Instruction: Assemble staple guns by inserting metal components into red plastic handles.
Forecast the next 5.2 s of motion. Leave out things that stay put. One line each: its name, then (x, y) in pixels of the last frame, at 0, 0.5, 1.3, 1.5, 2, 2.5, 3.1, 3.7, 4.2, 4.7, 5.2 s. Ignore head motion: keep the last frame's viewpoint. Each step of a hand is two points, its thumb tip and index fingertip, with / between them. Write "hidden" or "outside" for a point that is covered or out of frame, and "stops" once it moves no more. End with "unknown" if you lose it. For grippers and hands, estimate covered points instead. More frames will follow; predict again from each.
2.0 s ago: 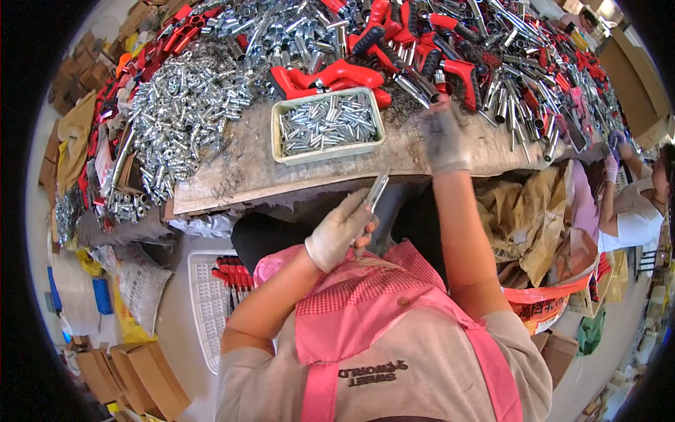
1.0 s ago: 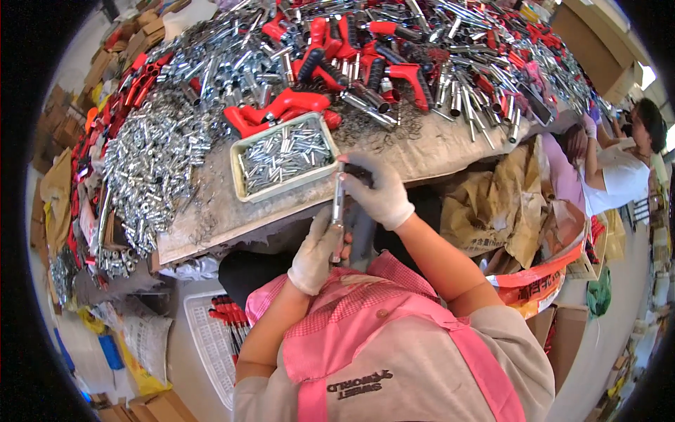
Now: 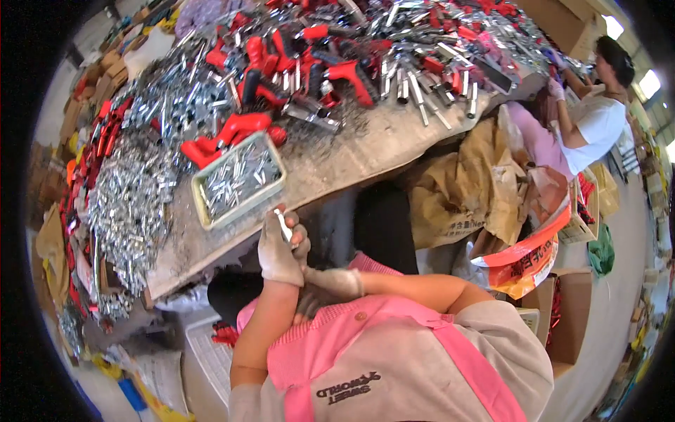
short steel sleeve: (284, 226) (193, 274) (181, 287) (182, 286) (187, 273) (188, 270) (191, 271) (197, 247) (162, 203) hidden hidden
left hand: (269, 212)/(283, 207) (199, 259)/(188, 259) (181, 275)/(173, 282) (184, 275)/(170, 278) (190, 261)/(181, 265) (192, 259)/(184, 263) (194, 260)/(186, 261) (201, 238)/(191, 237) (165, 190)/(160, 191) (172, 124)/(164, 119) (170, 104)/(177, 106)
right hand: (302, 276)/(290, 305) (328, 244)/(329, 239) (280, 251)/(280, 251) (277, 253)/(278, 252) (260, 240)/(259, 240) (249, 250)/(248, 250) (287, 263)/(287, 263) (453, 98)/(449, 95) (381, 103)/(379, 102) (350, 157)/(357, 161) (334, 137)/(332, 140)

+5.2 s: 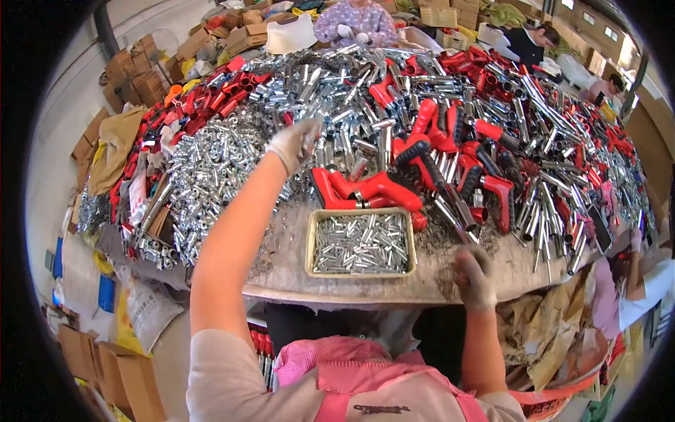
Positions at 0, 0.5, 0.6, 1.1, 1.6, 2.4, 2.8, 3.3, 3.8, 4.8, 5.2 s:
steel piston rod assembly: hidden (371, 278) (371, 290) (373, 332) (371, 347) (363, 348) (357, 347) (338, 323) (360, 358) (375, 343) (368, 323)
short steel sleeve: (313, 137) (350, 278) (346, 293) (325, 309) (324, 315) (333, 330) (318, 327) (323, 316) (367, 346) (381, 339) (369, 321)
wide coil spring: hidden (399, 281) (400, 289) (386, 355) (383, 370) (380, 367) hidden hidden hidden hidden hidden
left hand: (311, 121)/(317, 127) (366, 282)/(369, 273) (365, 300)/(370, 289) (300, 292)/(309, 293) (301, 298)/(311, 300) (311, 312)/(325, 312) (294, 311)/(305, 306) (340, 323)/(347, 318) (360, 331)/(366, 360) (358, 351)/(367, 334) (348, 336)/(356, 323)
right hand: (464, 255)/(460, 255) (399, 246)/(393, 242) (391, 257)/(395, 239) (427, 322)/(423, 321) (390, 359)/(388, 362) (390, 359)/(384, 347) (384, 360)/(382, 359) (370, 348)/(371, 349) (379, 333)/(373, 328) (407, 319)/(393, 307) (376, 326)/(367, 305)

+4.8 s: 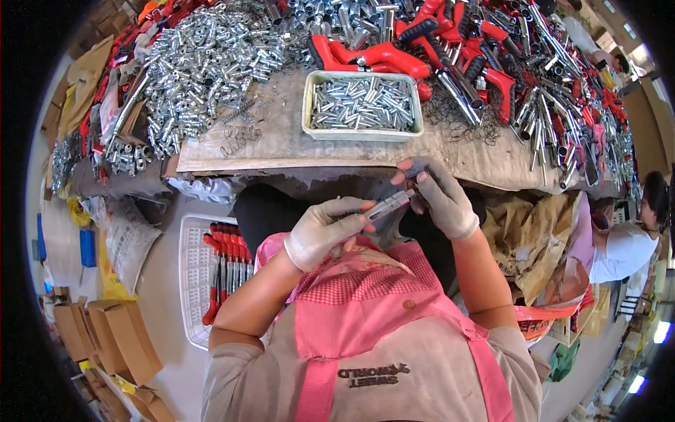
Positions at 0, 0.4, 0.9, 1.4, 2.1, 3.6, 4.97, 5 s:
steel piston rod assembly: (382, 209) (374, 185) (350, 188) (338, 172) (344, 164) hidden hidden hidden
short steel sleeve: (388, 205) (375, 183) (356, 177) (342, 163) (348, 150) hidden hidden hidden
long chrome tube: hidden hidden hidden hidden hidden (363, 209) (328, 190) (329, 190)
left hand: (362, 218)/(369, 203) (351, 201)/(357, 189) (341, 197)/(346, 182) (325, 177)/(331, 174) (337, 175)/(338, 159) (339, 218)/(353, 208) (315, 182)/(332, 185) (318, 182)/(335, 184)
right hand: (420, 178)/(402, 166) (386, 184)/(372, 164) (405, 143)/(398, 133) (488, 28)/(490, 26) (496, 11)/(499, 9) (389, 183)/(375, 183) (355, 167)/(351, 158) (353, 171)/(349, 163)

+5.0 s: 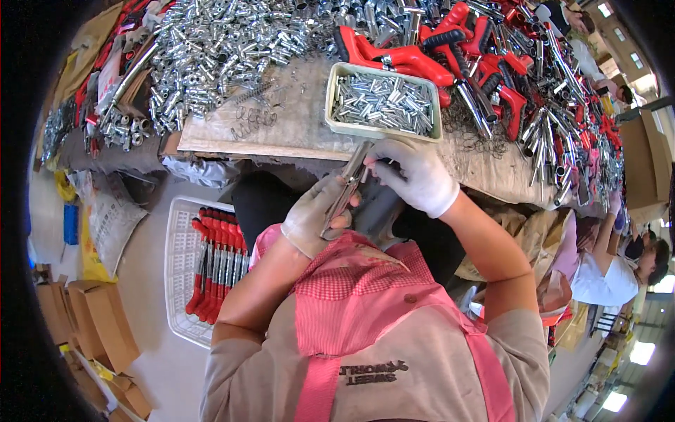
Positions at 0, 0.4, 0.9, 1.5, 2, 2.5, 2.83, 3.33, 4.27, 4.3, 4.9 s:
long chrome tube: (347, 187) (358, 181) (368, 183) (376, 216) (351, 161) (308, 123) (315, 103) (387, 206) (272, 169) (278, 167) (369, 188)
small steel pin: (366, 174) (374, 168) (382, 183) hidden hidden hidden hidden hidden hidden hidden hidden
red metal sleeve: hidden hidden hidden hidden (511, 123) (490, 160) (492, 169) (433, 191) (267, 190) (274, 187) (350, 195)
thin coil spring: hidden hidden hidden hidden hidden hidden hidden hidden (262, 77) (275, 76) (375, 183)
left hand: (336, 177)/(353, 181) (346, 177)/(362, 176) (357, 192)/(363, 172) (378, 230)/(377, 200) (351, 161)/(351, 146) (323, 135)/(316, 107) (327, 114)/(322, 106) (379, 224)/(372, 194) (286, 206)/(274, 191) (290, 205)/(275, 186) (343, 210)/(337, 185)
right hand: (376, 171)/(374, 162) (389, 177)/(389, 165) (390, 194)/(394, 186) (440, 148)/(436, 147) (515, 131)/(517, 122) (491, 178)/(504, 154) (503, 172)/(500, 143) (430, 202)/(428, 178) (283, 77)/(280, 68) (294, 78)/(288, 66) (386, 187)/(379, 170)

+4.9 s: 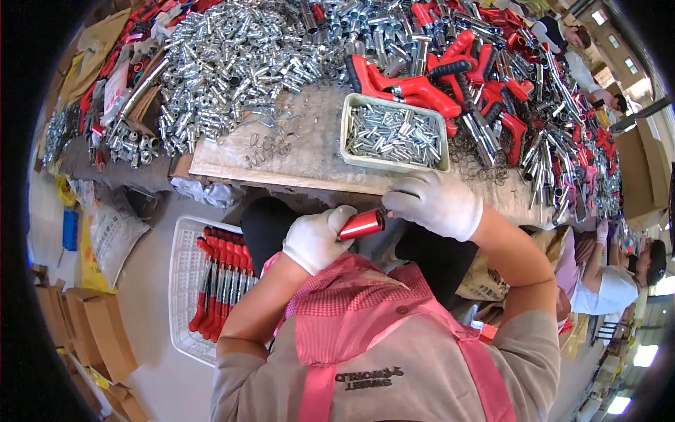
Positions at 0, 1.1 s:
long chrome tube: (380, 217) (356, 217)
red metal sleeve: (362, 224) (343, 229)
thin coil spring: (388, 214) (368, 207)
red and black pistol-grip handle: (430, 94) (455, 106)
right hand: (398, 218)/(392, 202) (450, 122)/(449, 105)

